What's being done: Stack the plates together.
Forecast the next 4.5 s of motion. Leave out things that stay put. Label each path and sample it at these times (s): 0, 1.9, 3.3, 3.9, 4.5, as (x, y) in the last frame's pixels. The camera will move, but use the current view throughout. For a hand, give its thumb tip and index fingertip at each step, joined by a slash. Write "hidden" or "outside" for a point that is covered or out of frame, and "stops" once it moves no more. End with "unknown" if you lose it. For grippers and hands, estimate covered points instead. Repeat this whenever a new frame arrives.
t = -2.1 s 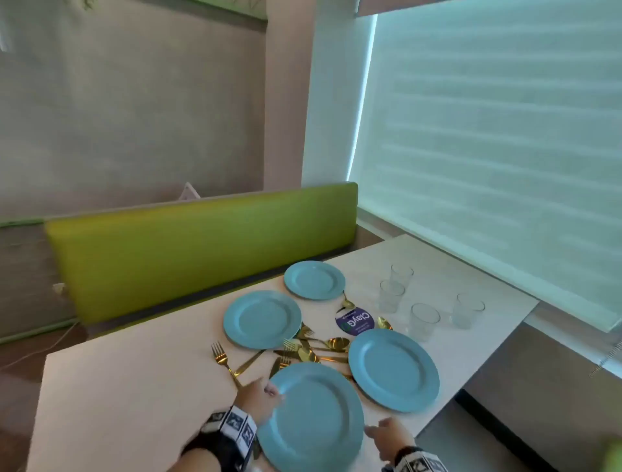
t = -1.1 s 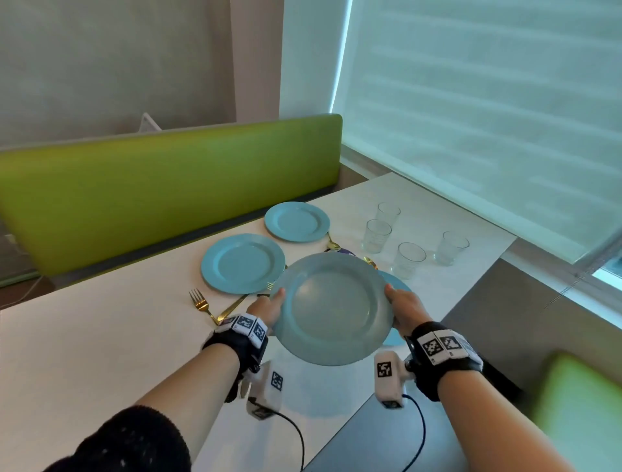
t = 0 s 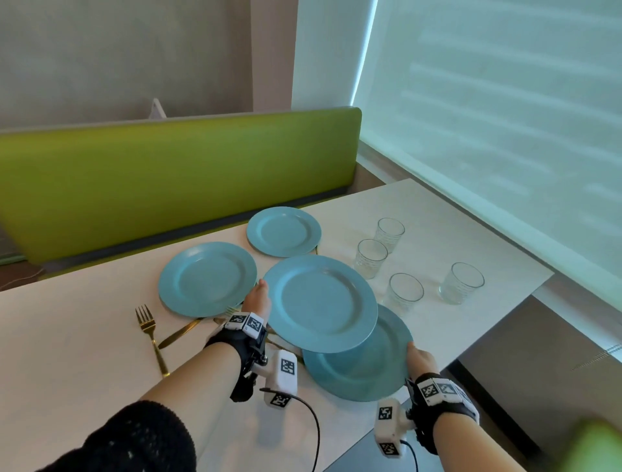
light blue plate: (320, 303) (288, 291) (244, 238) (234, 236) (243, 236)
light blue plate: (284, 232) (284, 232) (284, 232) (284, 232) (298, 222)
left hand: (259, 280)/(261, 288) (171, 289)/(177, 292) (188, 229)/(210, 244) (175, 230)/(187, 248) (183, 231)/(196, 247)
right hand: (410, 344)/(404, 362) (339, 274)/(335, 282) (284, 225)/(284, 234) (314, 236)/(318, 237) (315, 216)/(308, 230)

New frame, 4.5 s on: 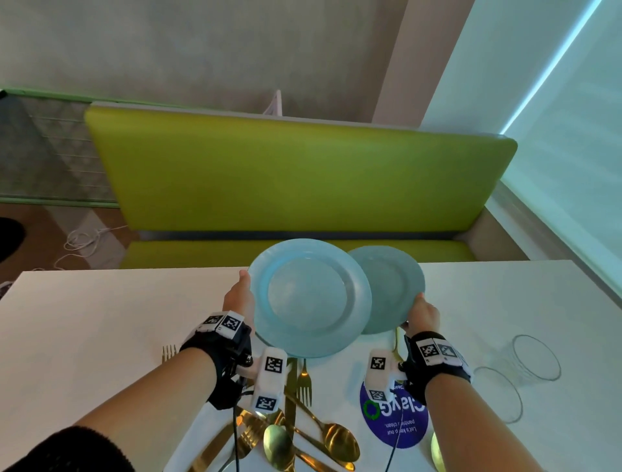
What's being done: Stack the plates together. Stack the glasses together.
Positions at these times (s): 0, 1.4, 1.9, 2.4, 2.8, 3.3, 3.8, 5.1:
light blue plate: (309, 297) (127, 374) (107, 389) (99, 354) (94, 336) (100, 327) (103, 315) (103, 315)
left hand: (242, 271)/(253, 288) outside/(5, 368) outside outside outside outside (30, 297)/(40, 287) (402, 390)/(403, 379)
right hand: (415, 294)/(399, 308) (139, 393)/(172, 385) (132, 402)/(148, 390) (108, 364)/(117, 363) (103, 343)/(103, 344) (107, 329)/(116, 330) (175, 355)/(171, 347) outside

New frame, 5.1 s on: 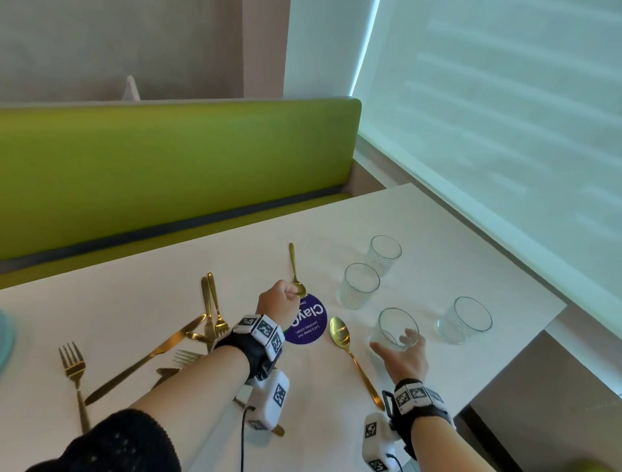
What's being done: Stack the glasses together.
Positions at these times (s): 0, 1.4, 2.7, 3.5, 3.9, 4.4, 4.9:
clear drinking glass: (394, 332) (274, 270) outside outside outside outside outside
clear drinking glass: (358, 285) (358, 285) outside outside outside outside outside
left hand: (294, 294)/(295, 289) (295, 290)/(271, 271) outside outside outside outside outside
right hand: (372, 344)/(404, 333) (342, 301)/(371, 281) outside outside outside outside outside/(20, 398)

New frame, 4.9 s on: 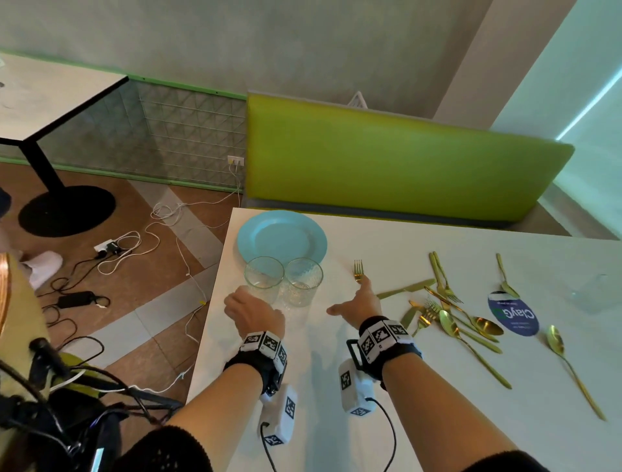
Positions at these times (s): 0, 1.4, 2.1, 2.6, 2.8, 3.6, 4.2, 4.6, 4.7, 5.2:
clear drinking glass: (590, 293) (590, 293) (583, 294) (620, 311) (610, 310) (563, 293) (464, 303) (333, 320) (310, 323) (267, 325)
clear drinking glass: outside outside outside outside outside outside (546, 338) (395, 338) (369, 339) (313, 331)
left hand: (272, 315)/(244, 291) (571, 280)/(548, 269) (586, 301)/(553, 267) outside/(598, 305) outside/(590, 301) (577, 317)/(547, 293) (485, 335)/(452, 298) (347, 354)/(319, 314) (321, 357)/(294, 314) (275, 357)/(253, 315)
right hand: (329, 308)/(364, 276) (585, 307)/(619, 312) (573, 299)/(586, 293) outside/(616, 317) outside outside (519, 349)/(546, 335) (376, 355)/(400, 333) (350, 355)/(375, 329) (298, 349)/(326, 320)

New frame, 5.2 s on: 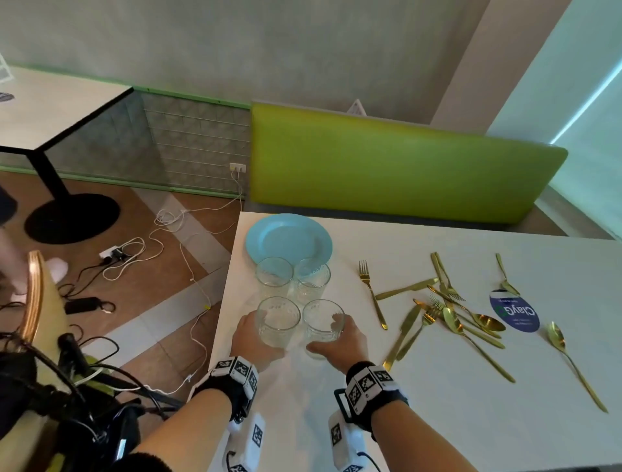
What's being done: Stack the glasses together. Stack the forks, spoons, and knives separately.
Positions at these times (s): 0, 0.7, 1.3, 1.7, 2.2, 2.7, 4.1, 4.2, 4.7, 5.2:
clear drinking glass: (277, 322) (273, 316) (274, 311) stops
clear drinking glass: (323, 327) (318, 318) (316, 313) (316, 313) (311, 309) stops
gold fork: (372, 294) (372, 294) (372, 294) (372, 294) (372, 294) (372, 294) (370, 283) (367, 278) (403, 283) (418, 287)
gold fork: (420, 330) (420, 330) (420, 330) (420, 330) (420, 330) (420, 330) (419, 331) (420, 330) (431, 283) (431, 281)
left hand: (286, 352)/(264, 314) (285, 342)/(259, 310) (285, 341)/(255, 307) (289, 340)/(252, 307) (323, 319)/(245, 265) (396, 283)/(393, 268) (367, 300)/(369, 302) (363, 293)/(367, 299) (406, 283)/(408, 287) (416, 292)/(427, 290)
right hand: (308, 344)/(333, 317) (304, 338)/(328, 310) (307, 338)/(326, 307) (309, 339)/(328, 306) (353, 344)/(375, 305) (460, 347)/(469, 330) (412, 327)/(421, 337) (413, 327)/(421, 336) (417, 286)/(425, 295) (417, 283)/(426, 294)

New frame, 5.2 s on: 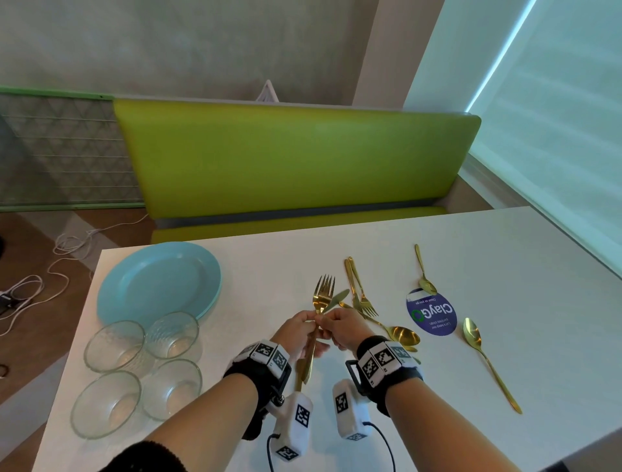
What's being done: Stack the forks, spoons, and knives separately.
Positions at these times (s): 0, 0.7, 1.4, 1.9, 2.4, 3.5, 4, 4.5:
gold fork: (314, 321) (302, 303) (292, 302) (302, 302) (291, 291) (277, 285) (310, 306) (316, 375)
gold fork: (366, 335) (366, 335) (358, 313) (310, 305) hidden hidden hidden hidden
gold fork: (362, 290) (362, 290) (362, 290) (362, 290) (362, 290) (353, 270) (313, 333) (323, 361)
left hand: (313, 325)/(324, 322) (298, 307)/(309, 312) (292, 300)/(299, 304) (307, 300)/(312, 304) (290, 295)/(298, 300) (279, 290)/(284, 294) (307, 323)/(313, 329) (332, 343)/(342, 350)
right hand: (314, 314)/(323, 329) (382, 332)/(378, 333) (367, 313)/(361, 321) (309, 306)/(311, 313) (310, 295)/(309, 296) (364, 273)/(368, 273) (323, 308)/(321, 309) (338, 330)/(332, 332)

